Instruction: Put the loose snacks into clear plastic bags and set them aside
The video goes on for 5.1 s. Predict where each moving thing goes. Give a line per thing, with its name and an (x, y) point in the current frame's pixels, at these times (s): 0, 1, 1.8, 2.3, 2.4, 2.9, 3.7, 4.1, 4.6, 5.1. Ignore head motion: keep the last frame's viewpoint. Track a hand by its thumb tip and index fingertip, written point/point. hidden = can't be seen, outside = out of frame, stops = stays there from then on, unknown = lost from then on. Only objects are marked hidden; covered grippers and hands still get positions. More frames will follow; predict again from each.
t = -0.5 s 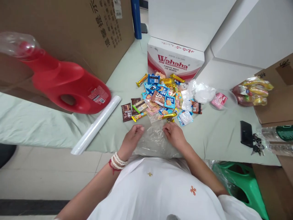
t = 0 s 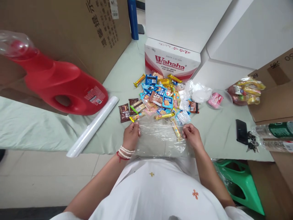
clear plastic wrap sheet: (160, 137) (161, 137) (161, 138) (165, 137) (166, 137) (159, 141) (159, 141) (159, 139) (160, 134) (158, 130)
bunch of yellow snack bars: (167, 116) (163, 114) (169, 112) (179, 122) (189, 113) (155, 132) (155, 133) (160, 135) (161, 134) (162, 133)
left hand: (137, 122)/(139, 127) (149, 141)/(153, 131) (150, 141)/(152, 131) (156, 138)/(158, 127) (156, 138)/(158, 127) (147, 134)/(150, 130) (149, 131)/(152, 126) (138, 146)/(146, 137) (142, 130)/(141, 134) (137, 139)/(144, 132)
right hand: (182, 127)/(184, 129) (168, 116)/(166, 112) (174, 115)/(174, 112) (172, 123)/(172, 121) (182, 111)/(183, 110) (157, 138)/(155, 127) (154, 144)/(153, 129) (164, 151)/(163, 136) (178, 137)/(176, 139) (176, 132)/(176, 133)

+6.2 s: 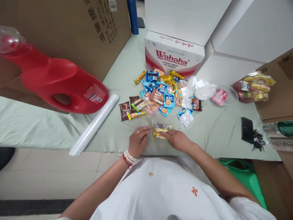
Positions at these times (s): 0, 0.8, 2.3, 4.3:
clear plastic wrap sheet: (159, 130) (158, 131) (158, 126) (221, 95)
bunch of yellow snack bars: (162, 131) (161, 131) (158, 125) (221, 95)
left hand: (145, 134)/(152, 129) (148, 130)/(144, 128) (160, 143)/(166, 134) (124, 129)/(125, 128)
right hand: (168, 138)/(159, 135) (165, 139)/(159, 135) (161, 124)/(159, 126) unknown

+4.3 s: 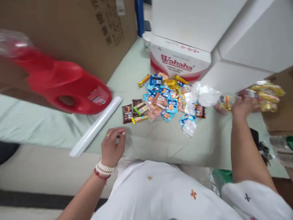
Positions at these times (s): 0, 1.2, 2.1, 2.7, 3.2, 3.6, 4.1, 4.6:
clear plastic wrap sheet: (189, 127) (193, 128) (177, 145) (170, 141) (175, 144) (175, 146) (177, 140) (186, 134)
left hand: (124, 133)/(125, 132) (138, 145)/(140, 142) (168, 139)/(162, 140) (162, 132)/(159, 133) (164, 134)/(162, 136) (173, 134)/(172, 137) (174, 135)/(171, 136) (164, 152)/(164, 147)

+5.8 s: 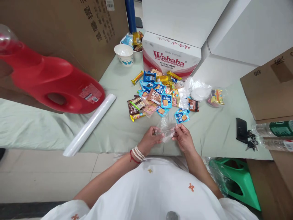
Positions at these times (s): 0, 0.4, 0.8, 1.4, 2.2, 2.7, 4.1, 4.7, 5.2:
clear plastic wrap sheet: (167, 129) (169, 128) (164, 128) (164, 129) (165, 134) (164, 133) (157, 127) (159, 134) (166, 136)
left hand: (164, 132)/(159, 130) (164, 134)/(158, 131) (161, 128)/(156, 129) (163, 138)/(161, 138) (159, 128)/(156, 128) (154, 132)/(157, 132) (158, 124)/(156, 129) (145, 133)/(141, 132) (156, 133)/(159, 128)
right hand: (176, 126)/(175, 129) (176, 128)/(174, 125) (171, 133)/(170, 136) (174, 128)/(173, 131) (174, 130)/(173, 131) (178, 126)/(175, 133) (161, 128)/(162, 127) (179, 127)/(181, 127) (179, 133)/(178, 129)

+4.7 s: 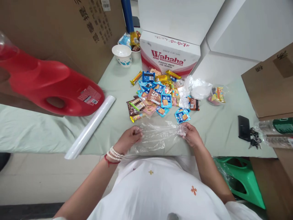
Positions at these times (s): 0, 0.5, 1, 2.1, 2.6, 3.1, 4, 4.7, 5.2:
clear plastic wrap sheet: (159, 134) (166, 137) (168, 138) (169, 135) (165, 140) (164, 140) (159, 128) (161, 129) (160, 130)
brown snack packet: (154, 97) (154, 97) (154, 97) (169, 103) (163, 128) (165, 132) stops
left hand: (145, 134)/(141, 133) (157, 133)/(159, 128) (163, 140)/(165, 128) (158, 137)/(159, 125) (158, 138)/(155, 123) (144, 153)/(153, 141) (141, 128)/(139, 121) (160, 140)/(165, 138) (150, 128)/(145, 127)
right hand: (180, 127)/(181, 127) (180, 133)/(178, 129) (175, 136)/(176, 127) (174, 102)/(169, 96) (165, 133)/(163, 124) (173, 153)/(171, 137) (172, 117)/(170, 110) (168, 137)/(161, 133) (166, 138)/(158, 137)

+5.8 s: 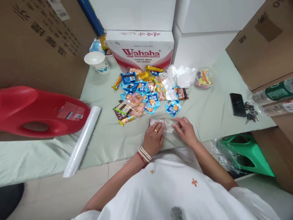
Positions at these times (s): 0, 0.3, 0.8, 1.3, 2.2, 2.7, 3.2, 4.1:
clear plastic wrap sheet: (165, 126) (163, 126) (151, 125) (200, 88) (210, 76) stops
brown snack packet: (166, 126) (164, 126) (151, 125) (200, 88) (210, 76) stops
crumpled clear plastic wrap: hidden hidden hidden hidden (184, 78) (165, 110) (165, 123) hidden
left hand: (162, 134)/(165, 127) (159, 136)/(164, 129) (140, 139)/(144, 131) (128, 147)/(131, 145) (132, 146)/(135, 144) (136, 144)/(139, 142) (156, 130)/(155, 131) unknown
right hand: (171, 127)/(170, 122) (171, 125)/(170, 125) (146, 132)/(149, 125) (208, 91)/(206, 83) (188, 81)/(186, 80) (165, 113)/(167, 112) (164, 126)/(166, 124) (160, 132)/(161, 134)

